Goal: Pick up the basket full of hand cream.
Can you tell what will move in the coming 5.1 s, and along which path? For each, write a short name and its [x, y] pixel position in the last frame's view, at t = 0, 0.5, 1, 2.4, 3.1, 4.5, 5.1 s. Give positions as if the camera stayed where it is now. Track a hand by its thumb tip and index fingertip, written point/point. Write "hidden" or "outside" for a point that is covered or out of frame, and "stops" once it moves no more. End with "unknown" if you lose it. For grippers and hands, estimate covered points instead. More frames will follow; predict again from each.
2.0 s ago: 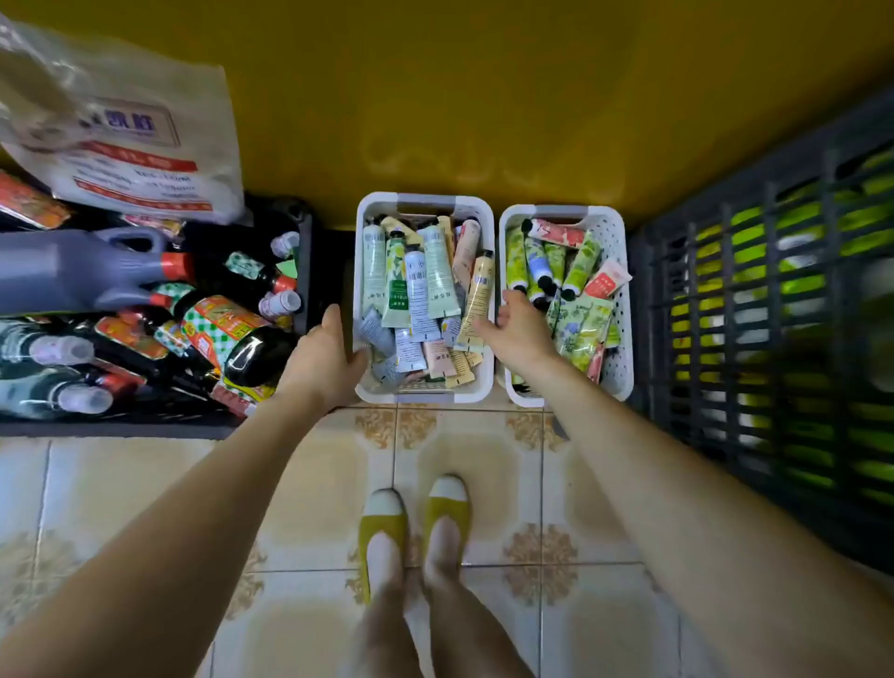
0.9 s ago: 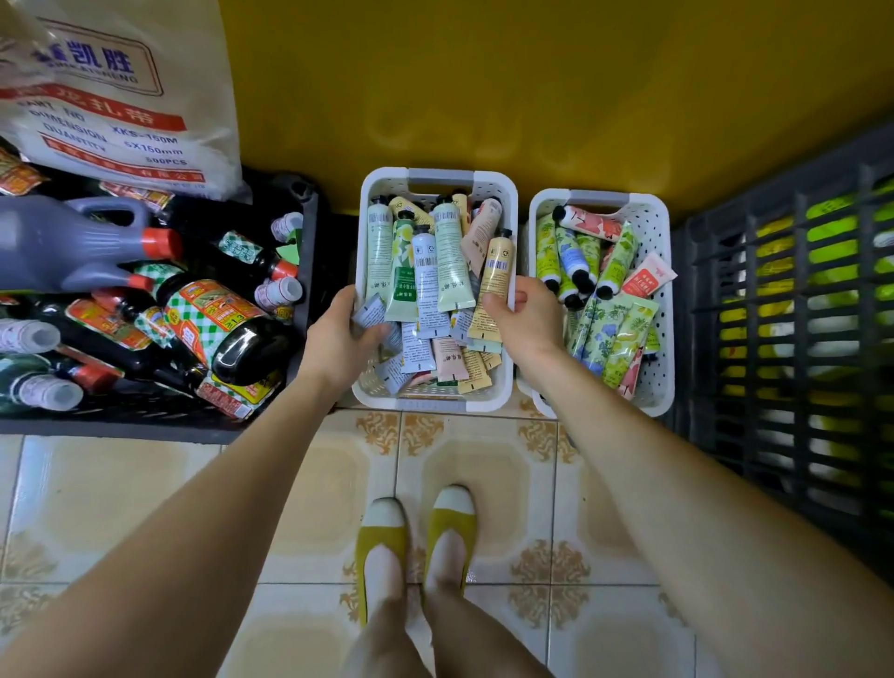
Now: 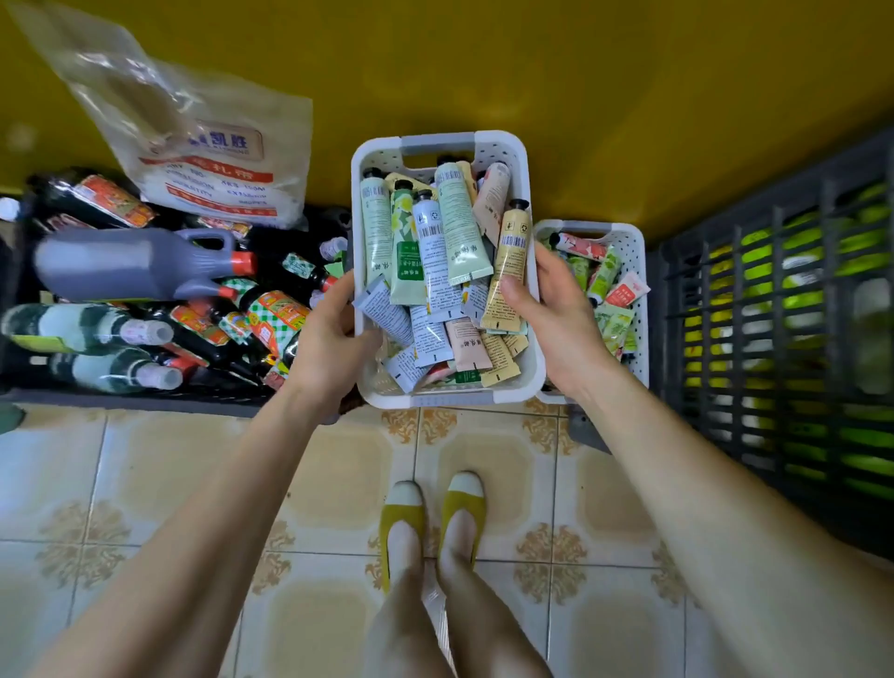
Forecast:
white basket of pastel hand cream tubes: [446, 268] outside hidden hidden hidden hidden hidden
right hand: [501, 286]/[513, 243] outside unknown

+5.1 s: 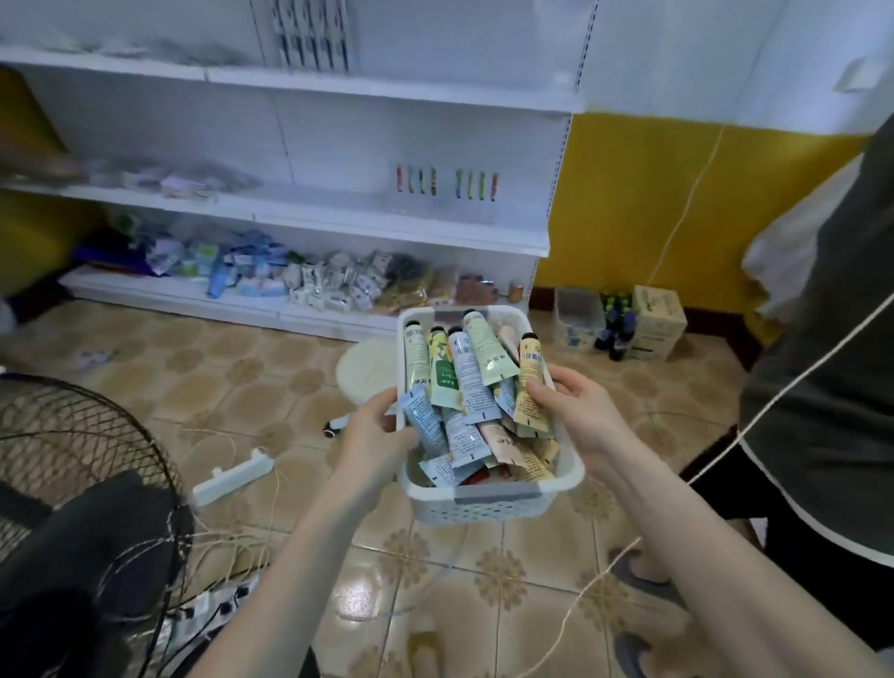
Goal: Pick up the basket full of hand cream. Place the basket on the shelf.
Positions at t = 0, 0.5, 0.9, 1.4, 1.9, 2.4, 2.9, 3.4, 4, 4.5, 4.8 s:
white basket of pastel hand cream tubes: [485, 408] [435, 264] [367, 218] [291, 190] [264, 168] [300, 162] [329, 171] [345, 191] stops
left hand: [418, 436]/[432, 391] [387, 274]/[394, 239] [335, 222]/[335, 192] [262, 194]/[260, 173] [230, 162]/[232, 144] [276, 156]/[279, 144] [309, 166]/[313, 160] [327, 189]/[329, 178] [334, 193]/[336, 184] [324, 187]/[324, 186] [321, 181]/[323, 180]
right hand: [524, 380]/[525, 366] [459, 240]/[461, 239] [386, 199]/[387, 199] [307, 170]/[307, 170] [279, 153]/[282, 155] [315, 153]/[316, 153] [340, 163]/[342, 163] [355, 183]/[361, 186] [360, 188]/[364, 188] [365, 190]/[376, 192] [358, 184]/[367, 186]

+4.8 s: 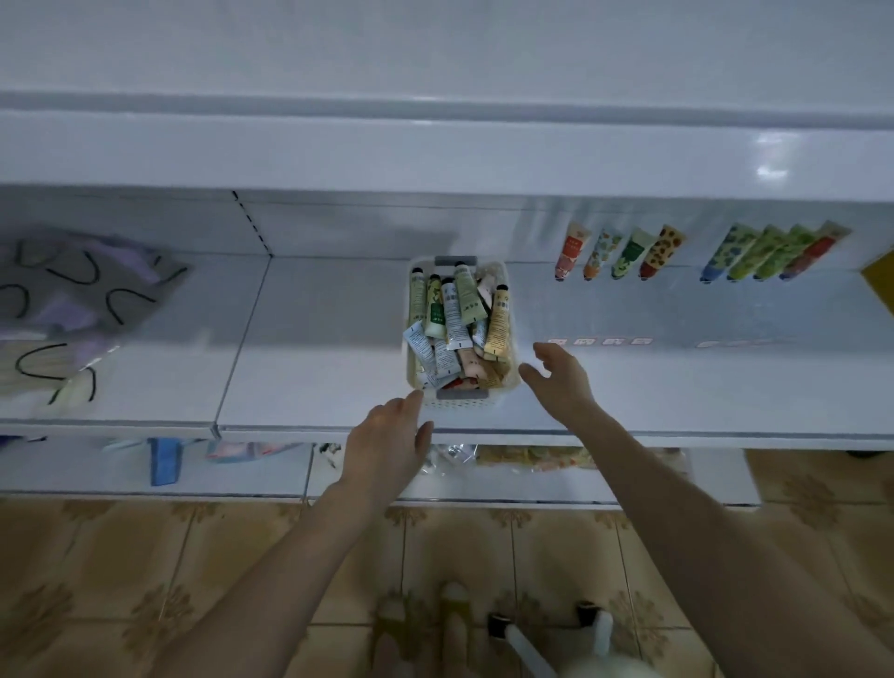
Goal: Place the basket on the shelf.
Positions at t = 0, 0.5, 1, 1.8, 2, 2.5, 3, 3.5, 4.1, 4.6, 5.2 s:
left hand: [430, 411]/[420, 379] [458, 553]/[461, 505] outside unknown
right hand: [521, 362]/[535, 343] [591, 482]/[611, 446] outside unknown

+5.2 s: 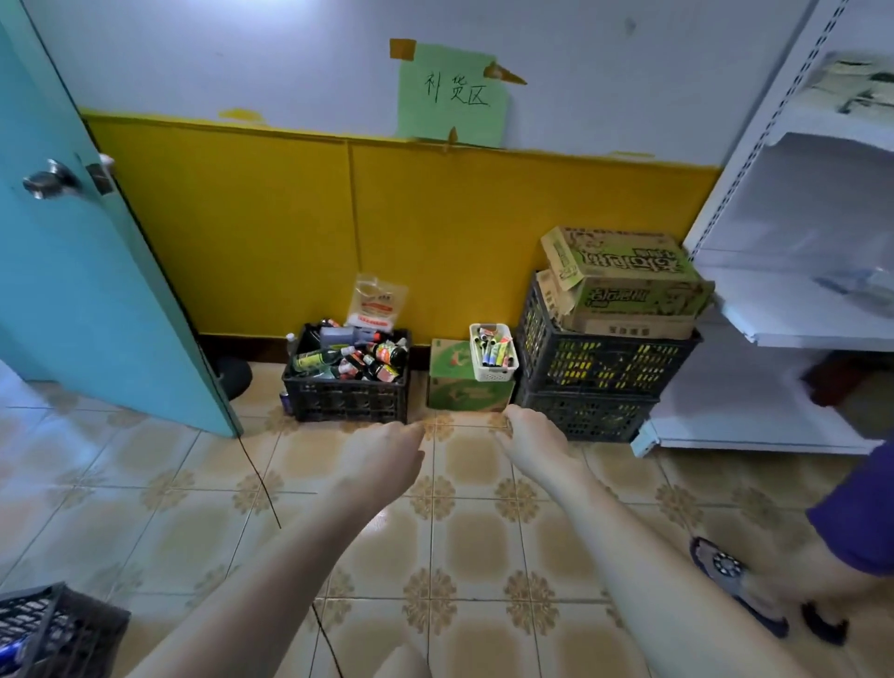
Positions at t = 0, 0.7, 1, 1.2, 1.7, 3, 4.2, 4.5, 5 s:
white basket of green hand cream tubes: [493, 351] [493, 351] [493, 351] [493, 351] [493, 351] [492, 351] [478, 319] [464, 282] [441, 210]
left hand: [422, 442]/[415, 433] [459, 282]/[451, 282] [477, 269]/[469, 270] [480, 268]/[473, 270] [476, 313]/[469, 311] [476, 350]/[471, 351] [459, 319]/[462, 309] [442, 280]/[448, 271] [417, 207]/[424, 200]
right hand: [500, 427]/[505, 424] [509, 290]/[513, 292] [518, 274]/[519, 273] [519, 271]/[519, 267] [507, 310]/[507, 309] [501, 343]/[510, 345] [495, 313]/[491, 311] [483, 274]/[478, 272] [454, 197]/[455, 203]

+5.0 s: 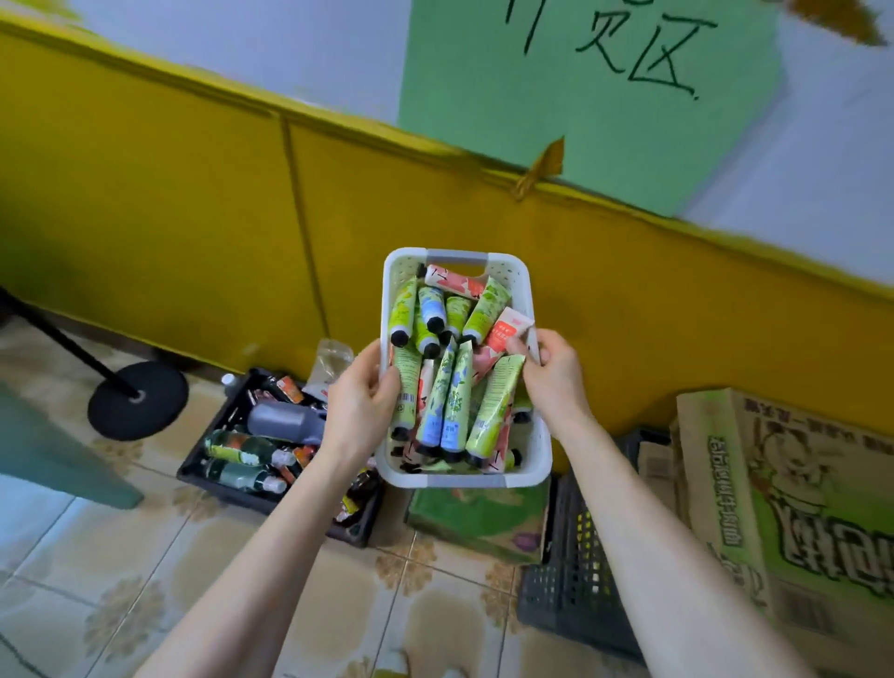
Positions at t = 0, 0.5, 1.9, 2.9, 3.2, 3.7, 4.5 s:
white basket of green hand cream tubes: [462, 368] [435, 350] hidden hidden hidden hidden hidden
left hand: [395, 363]/[415, 352] [347, 346]/[365, 322] unknown
right hand: [507, 337]/[507, 348] [479, 300]/[486, 303] outside unknown

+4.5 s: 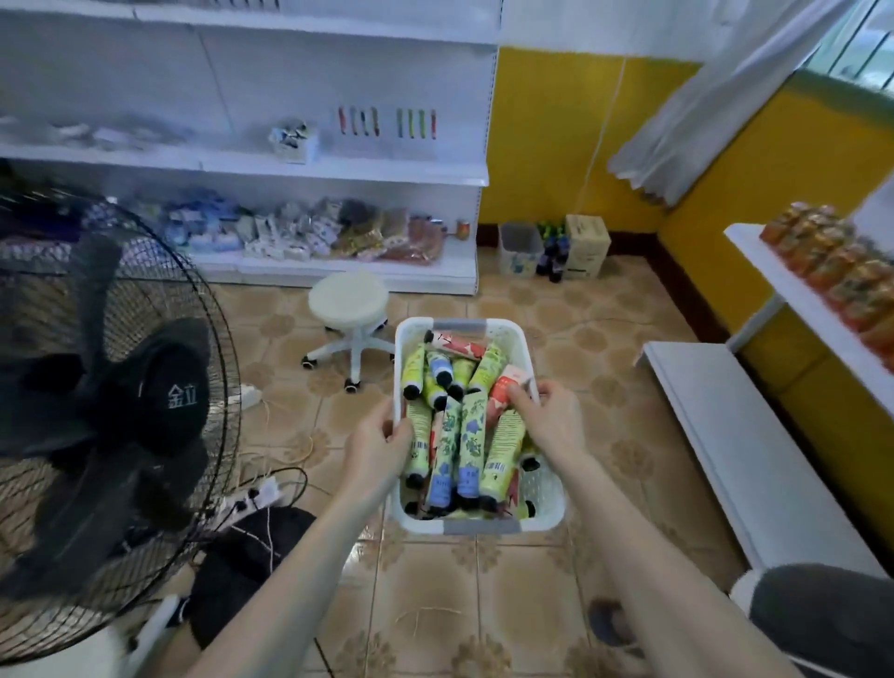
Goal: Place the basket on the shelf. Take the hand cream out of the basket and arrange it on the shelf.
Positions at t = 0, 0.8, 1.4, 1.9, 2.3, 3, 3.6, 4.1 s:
white basket of green hand cream tubes: [472, 425] [480, 250] [464, 180] [461, 143] [452, 127] [462, 111] [471, 117] [467, 136]
left hand: [409, 417]/[415, 395] [439, 244]/[449, 231] [432, 171]/[440, 167] [434, 134]/[440, 132] [428, 117]/[432, 115] [440, 106]/[445, 104] [451, 113]/[456, 112] [448, 131]/[452, 132]
right hand: [507, 384]/[513, 403] [502, 230]/[506, 239] [483, 166]/[486, 174] [477, 132]/[480, 143] [467, 117]/[471, 126] [475, 105]/[480, 109] [484, 111]/[487, 113] [478, 128]/[482, 137]

